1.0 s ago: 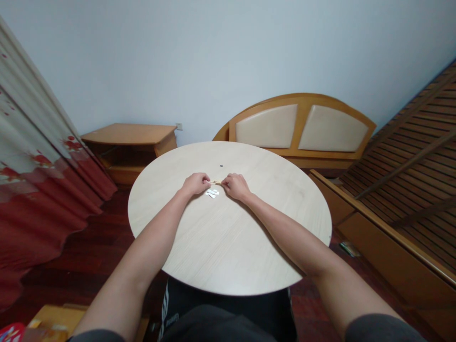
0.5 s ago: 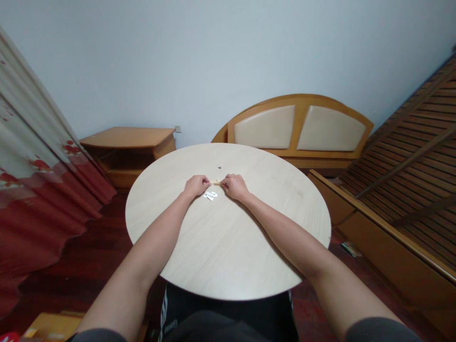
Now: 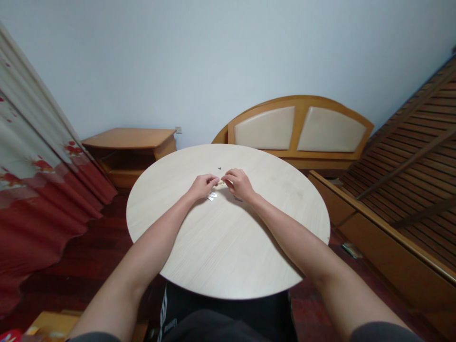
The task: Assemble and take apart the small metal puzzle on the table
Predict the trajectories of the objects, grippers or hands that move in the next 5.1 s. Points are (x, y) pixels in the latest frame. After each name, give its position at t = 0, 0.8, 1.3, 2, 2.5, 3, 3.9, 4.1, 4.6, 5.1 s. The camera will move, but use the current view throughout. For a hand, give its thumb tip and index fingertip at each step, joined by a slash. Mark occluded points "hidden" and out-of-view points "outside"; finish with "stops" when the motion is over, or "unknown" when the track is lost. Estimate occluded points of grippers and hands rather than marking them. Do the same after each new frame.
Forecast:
small dark metal puzzle piece: (219, 168) (219, 168) (219, 168) (226, 170) (250, 178) (224, 179) (237, 179) (235, 180) (227, 178) (226, 179)
flat silver metal puzzle strip: (222, 180) (244, 178) (244, 179) hidden hidden (224, 184) (209, 181) (208, 181) (207, 180) (205, 178)
left hand: (218, 180)/(220, 183) (209, 181)/(207, 180) (210, 183)/(207, 185) (206, 177)/(205, 186) (207, 177)/(206, 185) (224, 185)/(224, 186) (215, 180)/(216, 181) (214, 180)/(215, 181) stops
right hand: (224, 180)/(221, 182) (239, 177)/(236, 178) (238, 178)/(237, 179) (226, 172)/(226, 175) (252, 181)/(249, 178) (223, 180)/(225, 178) (236, 182)/(235, 182) (236, 183)/(233, 182) (230, 182)/(227, 178) (232, 185)/(228, 178)

